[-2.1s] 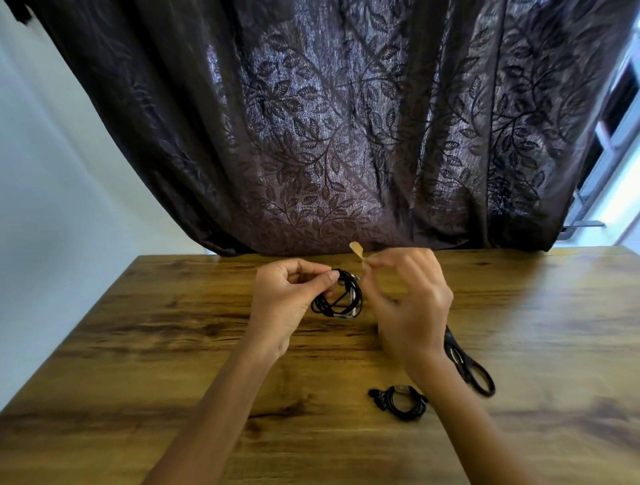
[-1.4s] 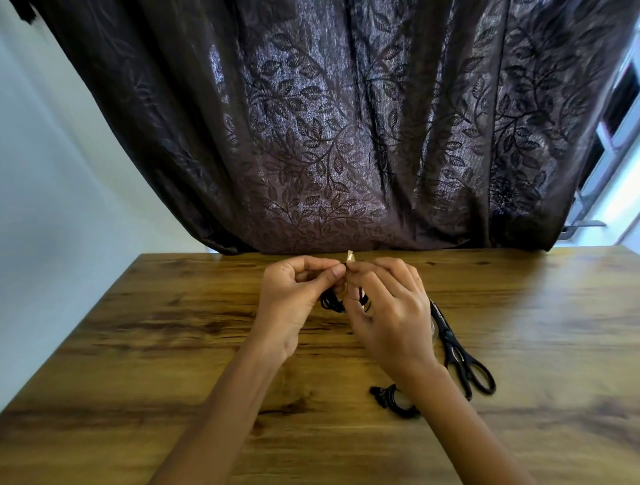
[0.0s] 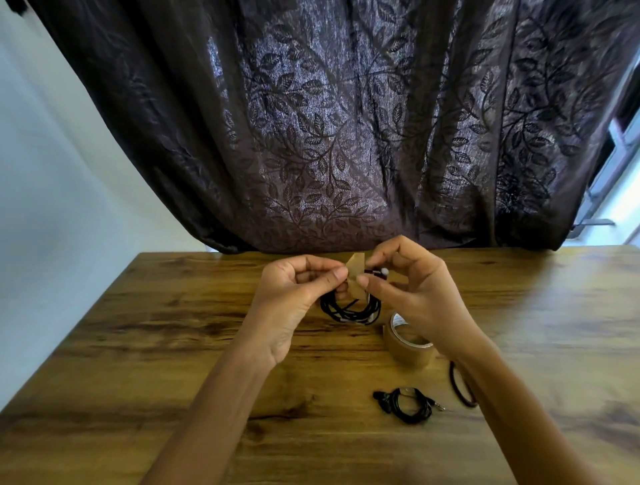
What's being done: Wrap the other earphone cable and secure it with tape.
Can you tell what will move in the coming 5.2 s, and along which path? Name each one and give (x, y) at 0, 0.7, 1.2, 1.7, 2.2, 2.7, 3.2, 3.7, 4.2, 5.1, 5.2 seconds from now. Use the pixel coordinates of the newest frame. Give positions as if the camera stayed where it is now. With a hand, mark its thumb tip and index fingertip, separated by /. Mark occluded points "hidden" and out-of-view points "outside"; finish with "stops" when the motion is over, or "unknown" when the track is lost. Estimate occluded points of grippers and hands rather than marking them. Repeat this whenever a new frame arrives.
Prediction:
coiled black earphones with silver earbuds: (352, 300) (355, 307) (361, 311) (361, 311) (367, 310) (371, 315) (373, 314) (372, 310) (373, 313) (365, 351) (367, 367)
small piece of brown tape: (355, 268) (358, 280) (361, 285) (361, 287) (369, 286) (372, 290) (372, 291) (371, 286) (374, 289) (364, 334) (362, 350)
left hand: (349, 274)/(348, 267) (351, 280)/(352, 271) (352, 283)/(361, 279) (354, 281)/(363, 281) (358, 279)/(371, 278) (364, 288)/(362, 280) (363, 294)/(359, 278) (361, 289)/(351, 272) (363, 289)/(341, 276) (354, 333)/(343, 324) (355, 351)/(348, 342)
right hand: (357, 278)/(367, 268) (357, 291)/(352, 265) (362, 294)/(355, 275) (363, 299)/(356, 267) (366, 294)/(376, 278) (370, 298)/(383, 269) (369, 300)/(393, 264) (377, 301)/(389, 262) (374, 299)/(387, 267) (375, 345)/(384, 329) (375, 362)/(384, 352)

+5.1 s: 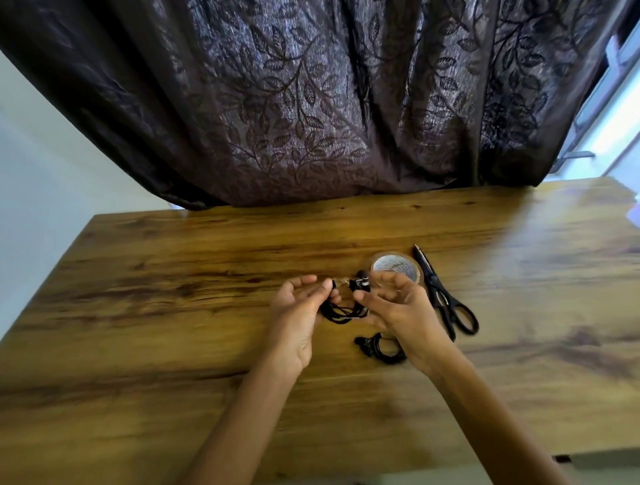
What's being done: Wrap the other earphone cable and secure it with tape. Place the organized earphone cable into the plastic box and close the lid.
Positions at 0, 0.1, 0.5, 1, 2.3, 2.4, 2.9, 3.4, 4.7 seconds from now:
coiled black earphones with silver earbuds: (344, 301) (346, 316) (333, 346) (328, 348) hidden hidden hidden hidden (308, 355)
small piece of brown tape: (342, 284) (342, 300) (326, 335) (322, 338) hidden hidden hidden hidden (318, 340)
clear plastic box with red latches: (634, 214) (634, 214) (634, 214) (634, 214) (634, 214) (634, 214) outside outside (302, 286)
clear plastic lid: hidden hidden hidden hidden outside outside outside outside (299, 273)
left hand: (331, 283)/(320, 275) (334, 302)/(327, 293) (320, 335)/(319, 331) (315, 337)/(314, 334) outside outside outside/(637, 203) outside/(635, 200) (262, 284)/(252, 278)
right hand: (353, 295)/(363, 277) (355, 310)/(364, 300) (341, 335)/(341, 331) (337, 333)/(348, 324) outside outside outside outside (336, 266)/(341, 259)

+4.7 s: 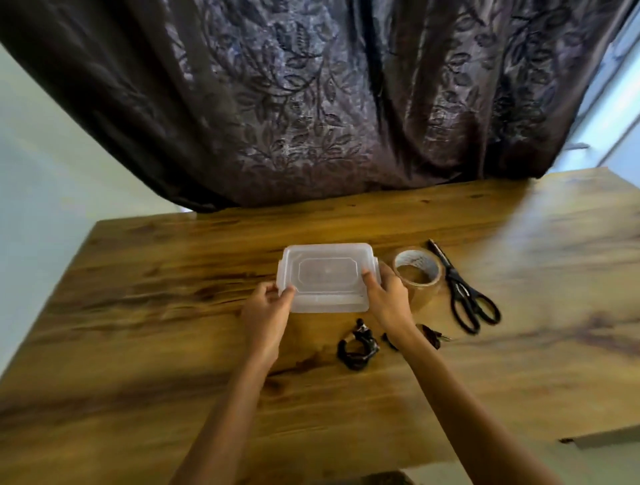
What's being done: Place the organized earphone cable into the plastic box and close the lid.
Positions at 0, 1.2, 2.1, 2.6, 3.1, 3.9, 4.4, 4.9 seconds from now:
coiled black earphones with silver earbuds: (357, 347) (357, 347) (357, 347) (352, 350) (349, 311) (323, 291) (332, 292) (326, 292)
small piece of brown tape: (349, 337) (349, 337) (349, 337) (350, 338) hidden hidden (325, 279) (328, 284)
clear plastic lid: (328, 272) (243, 278) (223, 324) stops
left hand: (292, 284)/(279, 279) (181, 277)/(218, 281) (212, 348)/(204, 333) (283, 310)/(271, 289) (288, 307)/(278, 293) stops
right hand: (366, 263)/(367, 256) (289, 291)/(289, 283) (253, 370)/(244, 361) (352, 371)/(357, 351) (356, 310)/(352, 296) (336, 286)/(330, 283) (347, 283)/(335, 276) (323, 276)/(327, 268)

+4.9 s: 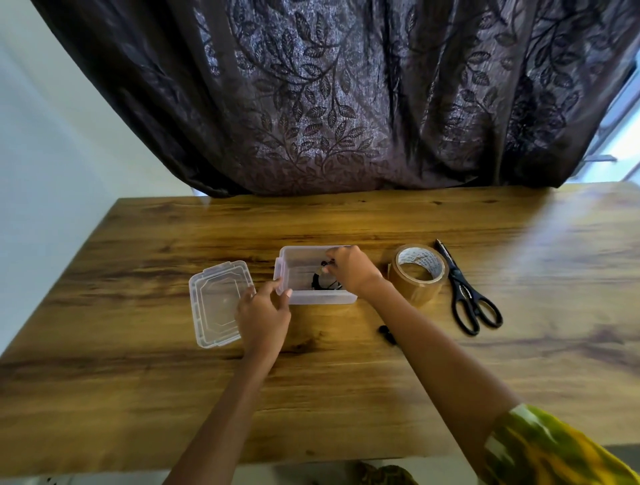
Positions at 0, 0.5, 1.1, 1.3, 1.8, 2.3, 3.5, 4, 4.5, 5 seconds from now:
coiled black earphones: (387, 334) (387, 334) (387, 334) (387, 334) (407, 334) (398, 327) (291, 275) (295, 280) (295, 280) (301, 280)
left hand: (287, 291)/(279, 282) (288, 290)/(279, 281) (288, 290)/(280, 280) (288, 291)/(280, 281) (287, 294)/(281, 288) (288, 294)/(280, 288) (288, 293)/(277, 285) (288, 292)/(277, 284) (287, 290)/(277, 280) (209, 324)/(196, 312)
right hand: (325, 265)/(330, 258) (343, 263)/(342, 257) (337, 261)/(342, 261) (347, 259)/(350, 258) (401, 349)/(409, 334) (403, 343)/(403, 337) (297, 284)/(294, 286) (304, 273)/(295, 271) (303, 269)/(291, 266) (244, 303)/(237, 294)

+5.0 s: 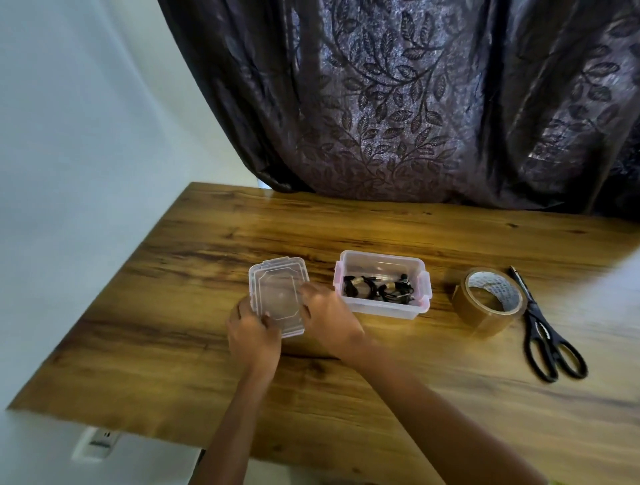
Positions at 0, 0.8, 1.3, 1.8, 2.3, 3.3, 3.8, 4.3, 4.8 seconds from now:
clear plastic lid: (279, 296) (334, 229) (383, 269) (382, 272) (383, 278) stops
left hand: (266, 316)/(255, 302) (309, 259)/(312, 247) (337, 251)/(334, 253) (345, 276)/(337, 264) (346, 280)/(336, 266) (393, 286)/(384, 254) (396, 291)/(388, 262) (396, 290)/(390, 263) (340, 278)/(326, 276)
right hand: (303, 302)/(297, 291) (367, 249)/(373, 223) (410, 293)/(396, 284) (411, 318)/(398, 292) (429, 282)/(428, 273) (417, 300)/(424, 303) (418, 303)/(435, 292) (422, 305)/(438, 286) (355, 302)/(375, 267)

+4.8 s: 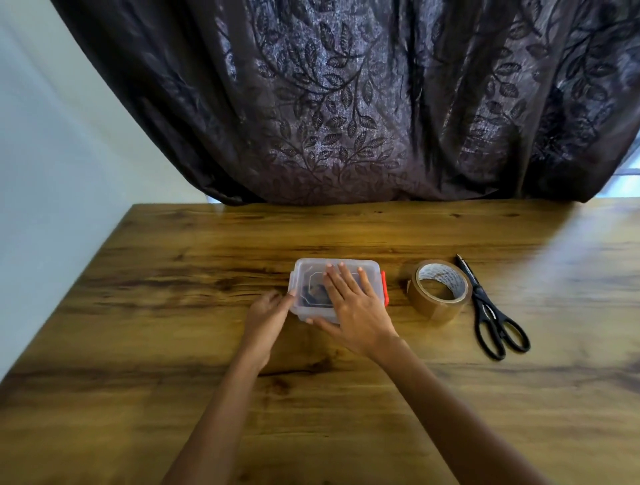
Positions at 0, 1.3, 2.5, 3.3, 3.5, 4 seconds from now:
coiled black earphones with silver earbuds: hidden hidden (580, 217) outside outside outside
coiled black earphones: hidden hidden (546, 215) outside outside outside
clear plastic box with red latches: (337, 295) (337, 295) (552, 223) outside stops
clear plastic lid: (336, 285) (335, 283) (576, 206) outside outside outside
left hand: (293, 289)/(282, 288) (296, 290)/(281, 271) (518, 205)/(528, 192) outside outside outside
right hand: (308, 311)/(327, 273) (320, 302)/(340, 264) (619, 222)/(617, 211) outside outside outside

